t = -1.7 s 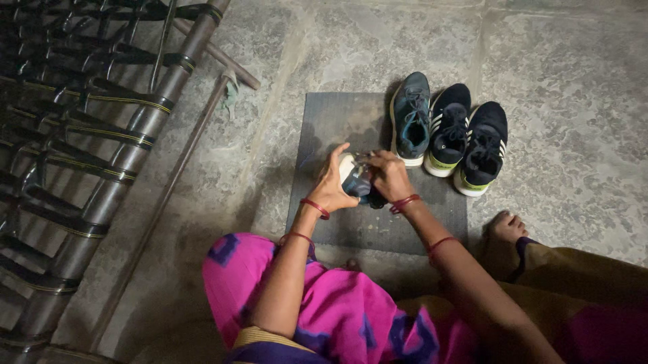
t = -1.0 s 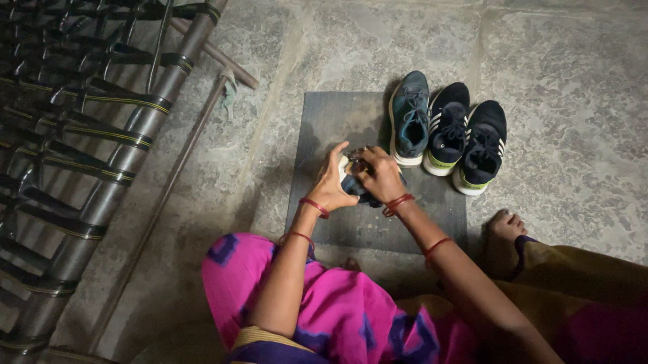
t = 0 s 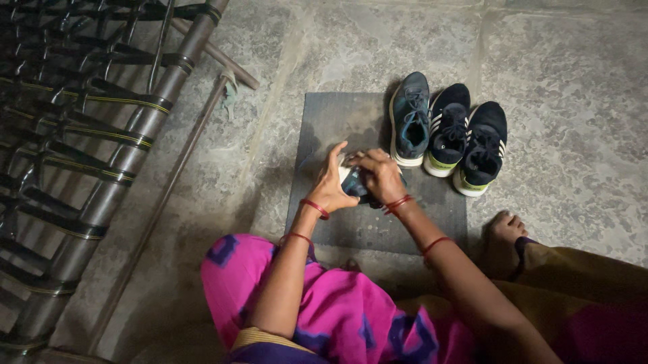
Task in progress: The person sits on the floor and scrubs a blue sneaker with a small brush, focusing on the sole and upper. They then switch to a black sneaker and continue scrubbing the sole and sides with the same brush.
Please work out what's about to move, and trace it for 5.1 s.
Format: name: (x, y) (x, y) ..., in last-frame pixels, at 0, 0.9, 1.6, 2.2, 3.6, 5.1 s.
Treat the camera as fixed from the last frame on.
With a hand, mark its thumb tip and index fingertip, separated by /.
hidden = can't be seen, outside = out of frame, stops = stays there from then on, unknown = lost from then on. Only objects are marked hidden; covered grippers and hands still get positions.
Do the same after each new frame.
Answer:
small dark scrubbing brush: (351, 162) (376, 165) (369, 164) (363, 163) (386, 166) (397, 180)
left hand: (359, 198)/(343, 140) (357, 199)/(344, 141) (356, 197)/(342, 139) (355, 198)/(341, 140) (355, 195)/(340, 139) (348, 194)/(329, 140)
right hand: (367, 171)/(353, 161) (381, 171)/(371, 158) (383, 177)/(367, 163) (384, 172)/(363, 160) (399, 173)/(384, 156) (407, 184)/(397, 170)

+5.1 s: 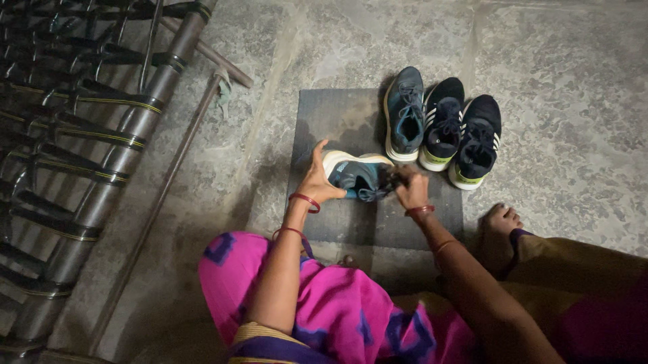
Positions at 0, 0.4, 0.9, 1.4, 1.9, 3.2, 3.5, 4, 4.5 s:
small dark scrubbing brush: (393, 177) (372, 166) (389, 168) (382, 179) (376, 165) (399, 185) (399, 171) (407, 189) (395, 170)
right hand: (402, 181)/(393, 167) (379, 181)/(371, 162) (395, 177)/(390, 165) (386, 188)/(378, 174) (379, 178)/(375, 159) (402, 194)/(395, 181) (403, 182)/(398, 166) (408, 194)/(405, 181) (402, 184)/(393, 165)

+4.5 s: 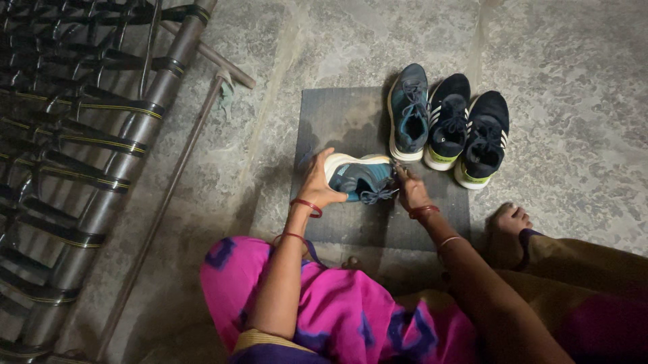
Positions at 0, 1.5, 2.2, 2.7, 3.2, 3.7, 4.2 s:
blue sneaker with white sole: (360, 178) (365, 181) (363, 181) (327, 151) (341, 154) (338, 135) hidden
small dark scrubbing brush: (397, 170) (409, 170) (401, 172) (432, 160) (446, 133) (384, 128) (320, 202)
black sneaker with white stripes and green heel: (447, 121) (447, 121) (447, 121) (445, 116) (446, 132) (400, 116) (345, 116)
left hand: (344, 196)/(330, 148) (347, 202)/(341, 151) (349, 199)/(339, 150) (303, 166)/(298, 164) (329, 168)/(334, 175) (330, 134)/(347, 154) (315, 145)/(329, 158)
right hand: (405, 184)/(395, 164) (411, 177)/(411, 168) (410, 177)/(408, 163) (436, 162)/(441, 152) (465, 143)/(465, 133) (403, 137)/(396, 117) (347, 212)/(321, 193)

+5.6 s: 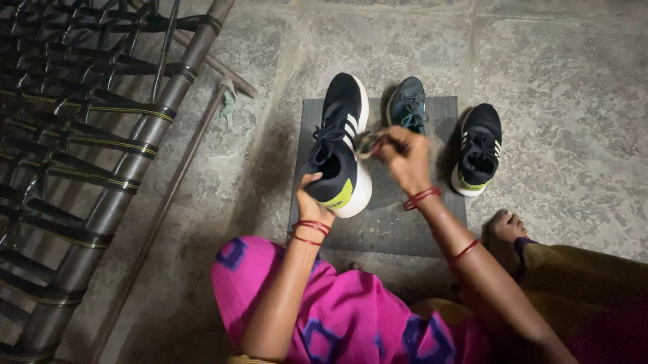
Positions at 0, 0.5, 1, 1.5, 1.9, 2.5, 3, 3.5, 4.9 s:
small dark scrubbing brush: (370, 145) (365, 128) (357, 145) (365, 130) (371, 139) (362, 144) (383, 114) (357, 147) (352, 151)
black sneaker with white stripes and green heel: (339, 145) (354, 152) (341, 149) (350, 153) (336, 146) (336, 145) (350, 143) (330, 141) (328, 140)
left hand: (317, 176)/(329, 162) (327, 178)/(341, 169) (319, 177)/(332, 166) (325, 178)/(337, 169) (313, 175)/(324, 160) (312, 176)/(324, 158) (318, 177)/(332, 162) (305, 175)/(319, 157) (303, 175)/(318, 157)
right hand: (388, 147)/(378, 140) (380, 139)/(371, 115) (371, 154)/(356, 136) (368, 148)/(360, 124) (378, 144)/(372, 127) (364, 158)/(357, 143) (391, 132)/(390, 111) (365, 162)/(350, 145) (365, 164)/(348, 149)

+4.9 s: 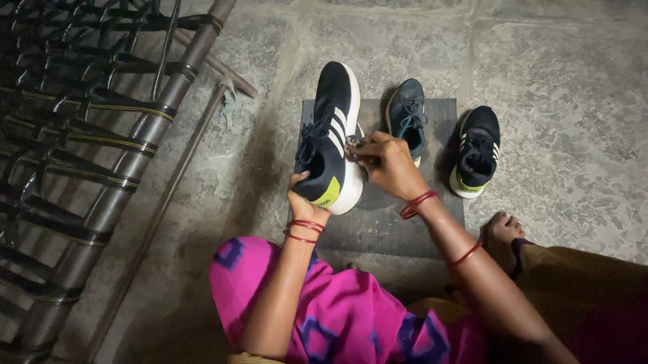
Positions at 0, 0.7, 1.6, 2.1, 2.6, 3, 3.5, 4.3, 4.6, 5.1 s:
small dark scrubbing brush: (354, 150) (386, 120) (422, 104) (388, 143) (402, 111) (369, 143) (399, 140) (370, 137) (366, 136) (381, 130)
black sneaker with white stripes and green heel: (330, 139) (351, 141) (360, 147) (355, 145) (361, 146) (343, 141) stops
left hand: (305, 173)/(320, 156) (319, 175)/(335, 162) (321, 178)/(336, 167) (320, 177)/(333, 163) (323, 178)/(337, 167) (313, 174)/(327, 157) (311, 171)/(326, 154) (315, 172)/(329, 156) stops
right hand: (367, 163)/(350, 148) (392, 135)/(391, 114) (427, 114)/(426, 95) (404, 140)/(398, 129) (405, 129)/(405, 105) (374, 157)/(366, 137) (412, 135)/(403, 125) (372, 145)/(373, 131) (370, 147)/(370, 130) (383, 139)/(385, 127)

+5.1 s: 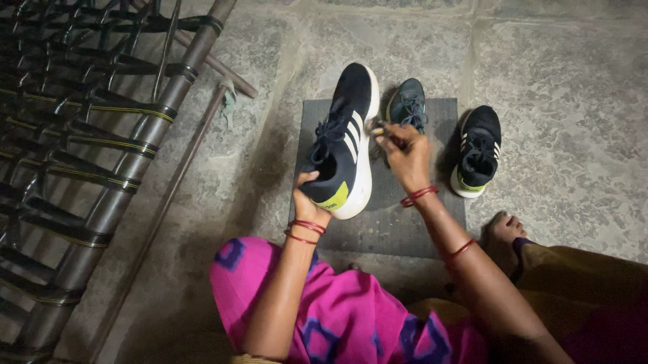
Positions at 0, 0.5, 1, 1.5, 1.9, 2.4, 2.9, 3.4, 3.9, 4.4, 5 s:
small dark scrubbing brush: (381, 131) (357, 147) (366, 135) (352, 154) (348, 166) (350, 152) (350, 161) (348, 183) (351, 161) (346, 175) (378, 168)
black sneaker with white stripes and green heel: (342, 142) (333, 140) (330, 138) (326, 140) (312, 139) (310, 138) (314, 140) (312, 140) (314, 139) (310, 140) (318, 140)
left hand: (313, 174)/(328, 160) (305, 173)/(321, 158) (303, 172)/(318, 157) (302, 170)/(315, 158) (290, 168)/(305, 152) (285, 167)/(306, 152) (291, 168)/(308, 153) (289, 167)/(308, 152) (290, 168)/(308, 154) (289, 168)/(306, 154) (292, 166)/(312, 152)
right hand: (382, 140)/(384, 128) (369, 164)/(355, 145) (378, 152)/(369, 132) (369, 169)/(350, 152) (364, 183)/(341, 166) (374, 166)/(349, 144) (368, 179)/(344, 162) (373, 188)/(344, 181) (369, 176)/(343, 159) (371, 188)/(338, 179) (370, 155)/(371, 157)

